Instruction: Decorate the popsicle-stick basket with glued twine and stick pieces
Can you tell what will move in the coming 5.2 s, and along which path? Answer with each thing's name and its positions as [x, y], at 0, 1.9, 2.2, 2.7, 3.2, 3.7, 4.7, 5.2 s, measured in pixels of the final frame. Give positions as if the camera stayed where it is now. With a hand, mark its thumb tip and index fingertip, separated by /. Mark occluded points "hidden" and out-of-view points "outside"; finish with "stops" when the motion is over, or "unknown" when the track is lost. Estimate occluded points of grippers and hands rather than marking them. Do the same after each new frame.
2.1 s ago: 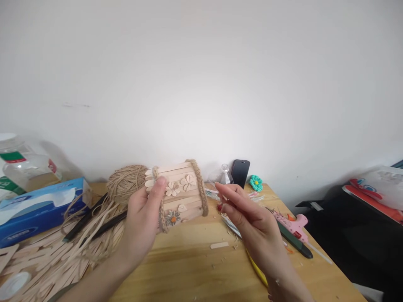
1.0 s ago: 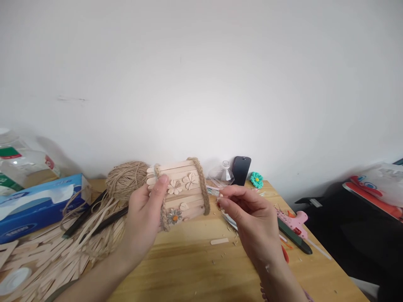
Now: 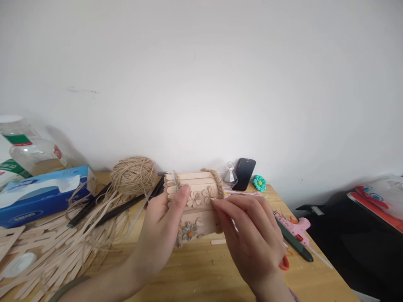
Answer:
popsicle-stick basket with twine trim: [195, 206] [197, 211] [198, 210] [203, 215] [203, 216] [202, 216] [202, 210] [205, 214]
left hand: [191, 185]/[184, 213] [185, 191]/[174, 224] [186, 190]/[175, 226] [189, 193]/[181, 226] [196, 195]/[192, 224] [197, 192]/[201, 206] [193, 184]/[186, 216] [193, 191]/[193, 211]
right hand: [223, 205]/[215, 206] [227, 209]/[222, 207] [229, 212]/[225, 209] [222, 212]/[230, 168] [220, 215]/[224, 175] [228, 210]/[218, 176] [261, 180]/[254, 184] [258, 214]/[258, 212]

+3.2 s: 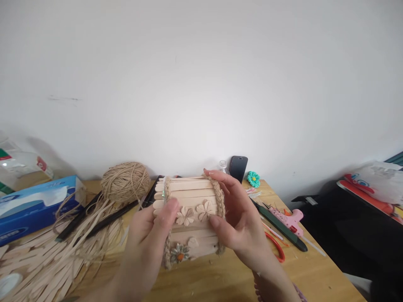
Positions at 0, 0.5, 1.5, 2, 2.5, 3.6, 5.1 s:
popsicle-stick basket with twine trim: [191, 218] [191, 218] [190, 212] [193, 216] [184, 211] [183, 217] [184, 218]
left hand: [183, 198]/[181, 228] [185, 194]/[190, 208] [179, 187]/[175, 220] [179, 194]/[182, 214] [167, 212]/[175, 221] [178, 198]/[182, 199] [173, 200]/[182, 196]
right hand: [209, 215]/[210, 176] [216, 210]/[207, 177] [247, 178]/[241, 182] [243, 212]/[242, 210] [227, 233]/[221, 237] [217, 217]/[206, 219] [216, 216]/[209, 218]

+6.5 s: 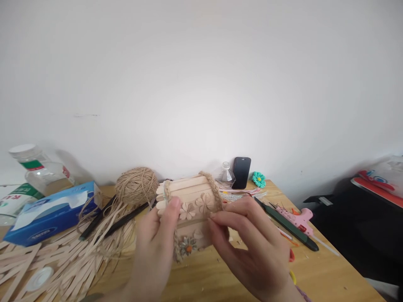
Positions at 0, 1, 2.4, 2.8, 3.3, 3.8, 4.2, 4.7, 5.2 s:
popsicle-stick basket with twine trim: [190, 213] [189, 251] [192, 246] [189, 248] [190, 249] [190, 250] [191, 249] stops
left hand: [184, 194]/[189, 197] [191, 218]/[190, 216] [190, 236]/[198, 238] [195, 240]/[198, 235] [193, 237]/[194, 232] [191, 242]/[195, 244] [193, 250]/[197, 258] [178, 257]/[187, 259] [180, 257]/[191, 257]
right hand: [217, 216]/[214, 220] [201, 276]/[201, 218] [201, 266]/[205, 217] [199, 267]/[202, 217] [199, 270]/[203, 218] [199, 272]/[202, 218] [198, 270]/[201, 218] [199, 271]/[201, 218] [202, 265]/[202, 217]

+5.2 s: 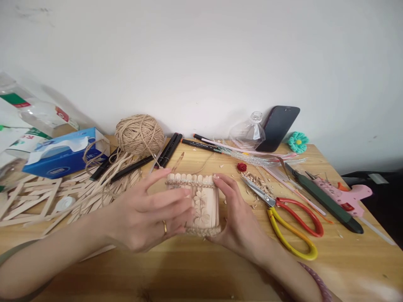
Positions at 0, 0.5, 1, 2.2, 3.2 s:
popsicle-stick basket with twine trim: [194, 206] [195, 209] [194, 210] [206, 208] [230, 185]
left hand: [179, 217]/[192, 219] [189, 230]/[206, 222] [195, 212]/[199, 177] [204, 227]/[203, 197] [205, 181]/[207, 156]
right hand: [207, 224]/[212, 178] [202, 227]/[211, 180] [204, 227]/[208, 182] [213, 217]/[205, 203] [231, 221]/[287, 169]

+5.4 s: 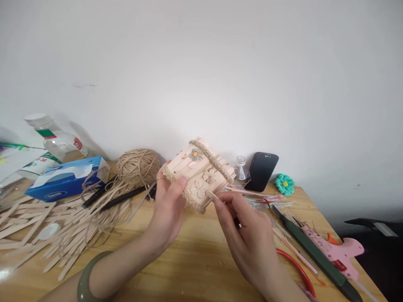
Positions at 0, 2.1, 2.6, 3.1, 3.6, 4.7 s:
short popsicle stick piece: [212, 196] [205, 204] [209, 210] [228, 194] [229, 229] [252, 195]
left hand: [186, 173]/[176, 156] [188, 180]/[162, 161] unknown
right hand: [217, 202]/[213, 209] [207, 200]/[207, 218] [212, 201]/[216, 224] [234, 194]/[230, 213] [218, 213]/[212, 205] [231, 195]/[234, 185]

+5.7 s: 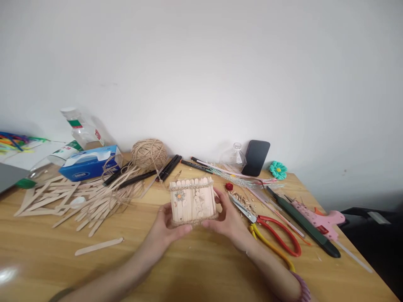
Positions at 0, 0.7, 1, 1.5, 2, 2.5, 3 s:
popsicle-stick basket with twine trim: [193, 202] [182, 220] [181, 224] [179, 224] [179, 221] stops
short popsicle stick piece: hidden hidden [215, 243] [207, 247] [220, 242] [214, 238] [213, 241]
left hand: [189, 218]/[173, 202] [199, 203]/[191, 211] [204, 210]/[193, 213] [205, 210]/[193, 212] [202, 205]/[189, 207] [204, 204]/[190, 206] [203, 203]/[192, 206]

